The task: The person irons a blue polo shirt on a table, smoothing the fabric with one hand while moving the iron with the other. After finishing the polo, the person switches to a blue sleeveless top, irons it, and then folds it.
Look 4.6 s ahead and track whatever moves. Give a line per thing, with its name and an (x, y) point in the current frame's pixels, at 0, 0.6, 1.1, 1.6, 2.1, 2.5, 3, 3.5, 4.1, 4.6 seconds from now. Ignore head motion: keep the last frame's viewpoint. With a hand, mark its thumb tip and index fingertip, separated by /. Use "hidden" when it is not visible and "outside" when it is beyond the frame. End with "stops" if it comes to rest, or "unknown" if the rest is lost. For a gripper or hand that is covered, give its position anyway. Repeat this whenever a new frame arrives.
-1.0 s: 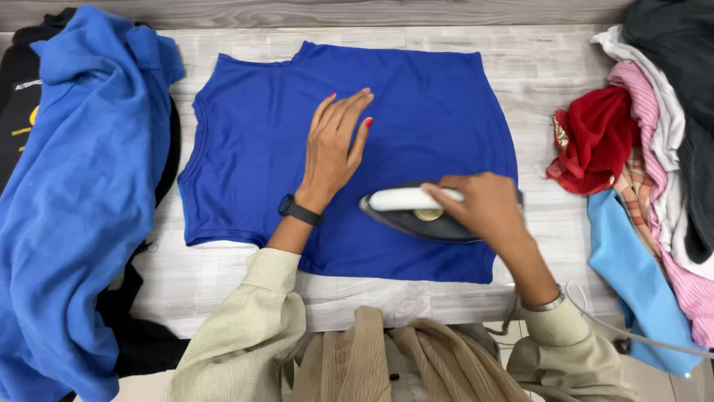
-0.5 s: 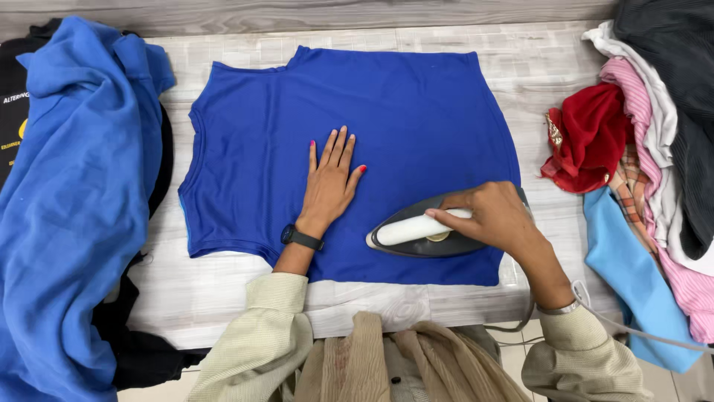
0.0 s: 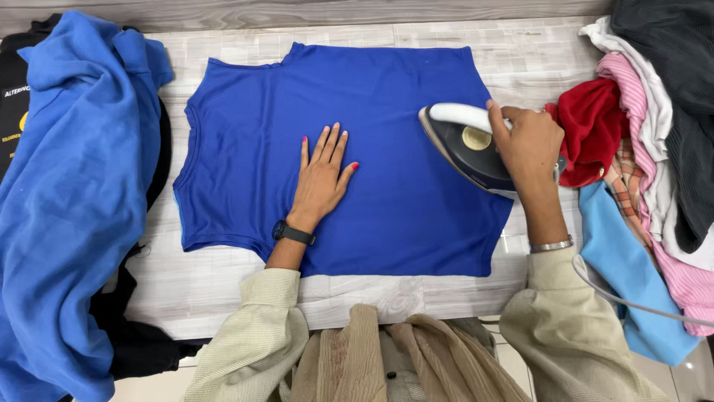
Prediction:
black iron with white handle: (477, 145) (459, 189) (319, 173) (429, 136) (456, 155) (383, 153) (348, 129) (447, 109) (491, 155) (392, 160)
right hand: (488, 106)/(496, 118) (456, 162)/(465, 167) (302, 157)/(310, 132) (422, 113)/(429, 86) (447, 139)/(447, 115) (371, 143)/(366, 120) (331, 108)/(333, 83) (436, 78)/(450, 57) (485, 130)/(500, 108) (379, 147)/(384, 120)

